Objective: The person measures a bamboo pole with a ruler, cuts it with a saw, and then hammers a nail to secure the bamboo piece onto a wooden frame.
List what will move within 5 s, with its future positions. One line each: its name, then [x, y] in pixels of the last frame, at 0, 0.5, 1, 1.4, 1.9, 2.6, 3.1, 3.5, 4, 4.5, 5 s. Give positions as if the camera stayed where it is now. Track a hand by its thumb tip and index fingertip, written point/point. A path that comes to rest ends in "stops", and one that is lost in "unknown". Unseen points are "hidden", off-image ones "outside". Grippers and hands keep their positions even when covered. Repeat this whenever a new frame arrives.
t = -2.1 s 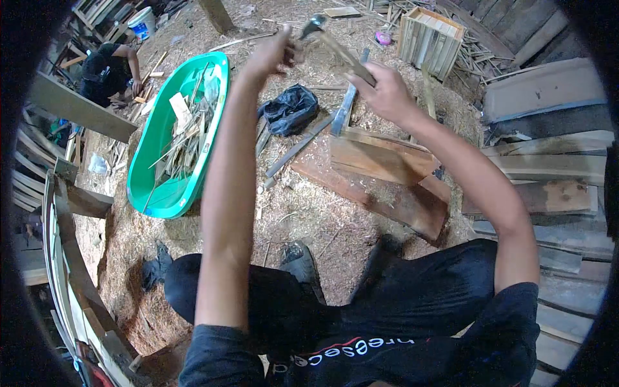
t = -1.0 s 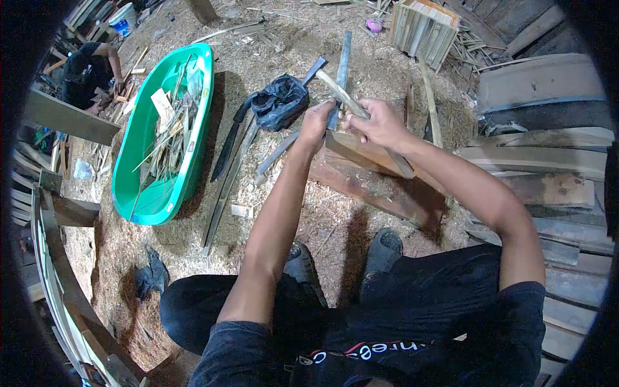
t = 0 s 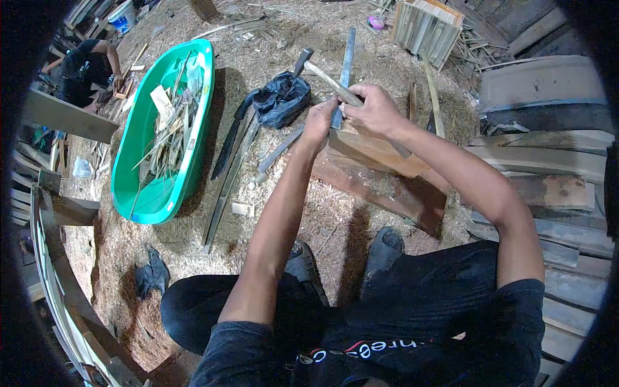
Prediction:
hammer with wooden handle: [339, 89] [327, 95] [326, 93] [326, 94] [354, 85] [370, 81] [377, 108] [380, 110] [381, 107] [381, 112] [386, 102]
left hand: [334, 97]/[347, 104] [331, 100]/[344, 103] [333, 116]/[333, 107] [337, 116]/[334, 114] stops
right hand: [343, 109]/[343, 100] [340, 111]/[341, 102] [339, 110]/[341, 102] [339, 111]/[341, 104] [355, 97]/[356, 94] [366, 94]/[368, 95] [400, 132]/[398, 116] [409, 131]/[396, 107] [411, 131]/[398, 104] [411, 134]/[397, 109] [407, 127]/[400, 101]

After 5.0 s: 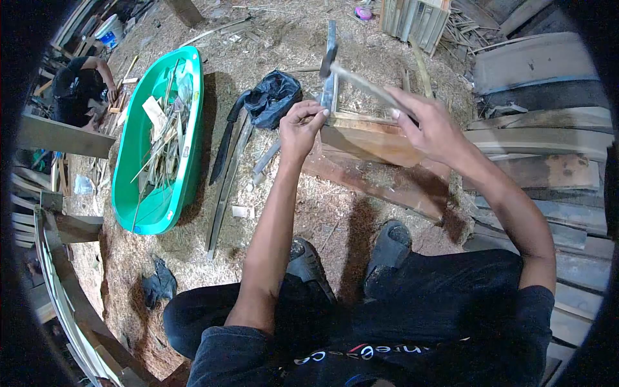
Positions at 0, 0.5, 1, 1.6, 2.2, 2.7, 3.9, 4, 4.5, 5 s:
hammer with wooden handle: [373, 91] [349, 86] [376, 102] [371, 103] [372, 107] [374, 97] [370, 114] [369, 106] [366, 102] [367, 113]
left hand: [326, 112]/[324, 108] [318, 107]/[318, 97] [330, 110]/[327, 108] stops
right hand: [398, 115]/[388, 89] [366, 104]/[366, 94] [406, 128]/[396, 108] [408, 133]/[397, 108] [404, 135]/[394, 111] [406, 130]/[397, 103] [406, 139]/[394, 114] stops

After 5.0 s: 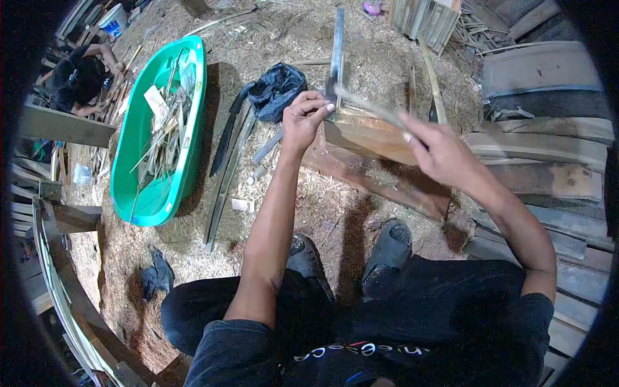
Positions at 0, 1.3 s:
hammer with wooden handle: [375, 109] [380, 93]

